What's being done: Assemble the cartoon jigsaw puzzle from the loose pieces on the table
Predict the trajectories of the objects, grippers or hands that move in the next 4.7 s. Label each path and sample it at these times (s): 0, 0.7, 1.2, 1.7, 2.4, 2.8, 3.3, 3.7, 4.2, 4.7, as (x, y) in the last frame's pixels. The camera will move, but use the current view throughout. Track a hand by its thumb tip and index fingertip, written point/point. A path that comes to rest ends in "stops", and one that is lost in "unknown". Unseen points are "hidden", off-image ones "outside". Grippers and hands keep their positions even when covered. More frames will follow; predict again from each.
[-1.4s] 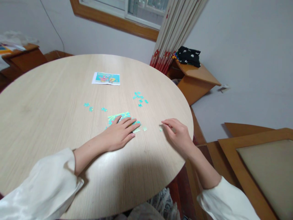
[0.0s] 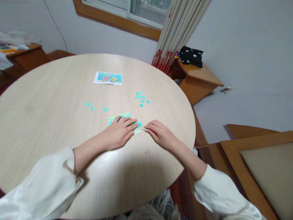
pale yellow-green puzzle piece: (163, 129) (163, 129) (163, 129) (163, 129) (160, 127) (152, 121) (138, 115) (137, 116) (133, 111) (134, 111)
left hand: (135, 132)/(140, 127) (133, 130)/(139, 126) (135, 133)/(141, 128) (134, 132)/(139, 128) (131, 127)/(135, 128) (129, 128)/(134, 129) (128, 129)/(137, 127) (128, 128)/(136, 126) (129, 132)/(136, 129) (117, 111)/(119, 114)
right hand: (146, 130)/(143, 130) (144, 131)/(141, 132) (145, 133)/(139, 132) (165, 130)/(162, 126) (159, 128)/(158, 127) (151, 121)/(152, 121) (136, 116)/(136, 116) (138, 117)/(136, 116) (133, 111)/(132, 110) (135, 110)/(131, 109)

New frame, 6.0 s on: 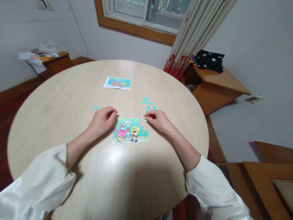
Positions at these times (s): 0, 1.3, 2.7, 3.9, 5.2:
turquoise puzzle piece: (117, 114) (116, 113) (116, 122) (116, 123) (116, 120)
left hand: (116, 113)/(117, 116) (114, 112)/(116, 114) (115, 121)/(116, 121) (115, 121)/(117, 123) (114, 118)/(118, 120)
right hand: (146, 118)/(144, 119) (156, 109)/(155, 111) (130, 123)/(125, 121) stops

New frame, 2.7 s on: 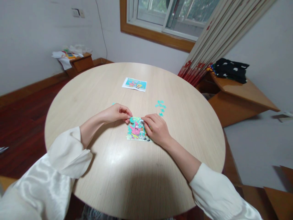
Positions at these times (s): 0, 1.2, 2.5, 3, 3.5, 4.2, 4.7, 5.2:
left hand: (131, 118)/(131, 119) (130, 119)/(132, 121) (129, 116)/(132, 118) (128, 116)/(130, 118) (126, 116)/(129, 118) (129, 117)/(129, 117) (127, 118)/(129, 118) (126, 115)/(128, 116)
right hand: (144, 122)/(140, 120) (144, 122)/(140, 122) (144, 122)/(140, 122) (144, 122)/(140, 121) (150, 119)/(145, 117) (162, 116)/(159, 114) (162, 116)/(161, 115) (163, 117)/(162, 116)

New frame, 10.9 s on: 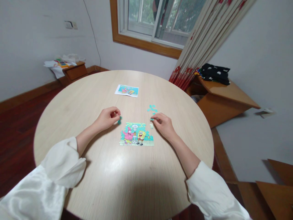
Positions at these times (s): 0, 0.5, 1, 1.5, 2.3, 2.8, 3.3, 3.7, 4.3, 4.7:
right hand: (154, 120)/(150, 120) (152, 120)/(150, 119) (153, 119)/(150, 117) (152, 119)/(150, 112) (152, 119)/(150, 111) (152, 119)/(151, 115) (151, 120)/(151, 116) (153, 118)/(150, 113) (151, 119)/(150, 114) (151, 119)/(149, 115)

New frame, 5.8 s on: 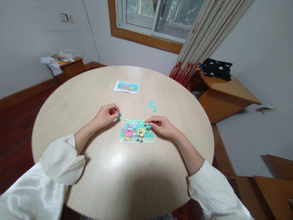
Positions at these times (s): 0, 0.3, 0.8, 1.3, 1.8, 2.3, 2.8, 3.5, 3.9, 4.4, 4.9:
turquoise puzzle piece: (119, 115) (120, 115) (120, 114) (120, 114) (119, 115) (124, 117) (131, 123) (123, 127) (121, 129) (120, 129) (120, 135)
turquoise puzzle piece: (147, 124) (152, 126) (151, 127) (150, 127) (144, 121) (140, 124) (137, 125) (137, 126) (137, 126) (136, 127) (135, 129)
left hand: (118, 114)/(118, 114) (117, 114)/(118, 114) (117, 114)/(118, 114) (117, 114)/(118, 114) (117, 114)/(118, 114) (124, 117)/(124, 117) (132, 123)/(132, 122) (123, 130)/(124, 128) (123, 131)/(120, 130) (121, 132)/(117, 131) (122, 136)/(117, 134)
right hand: (150, 123)/(144, 125) (152, 124)/(148, 127) (152, 124)/(147, 127) (152, 125)/(148, 128) (143, 121)/(141, 121) (139, 123)/(139, 124) (135, 125)/(136, 126) (136, 126)/(135, 127) (136, 126)/(135, 127) (136, 128)/(134, 129) (135, 130)/(134, 131)

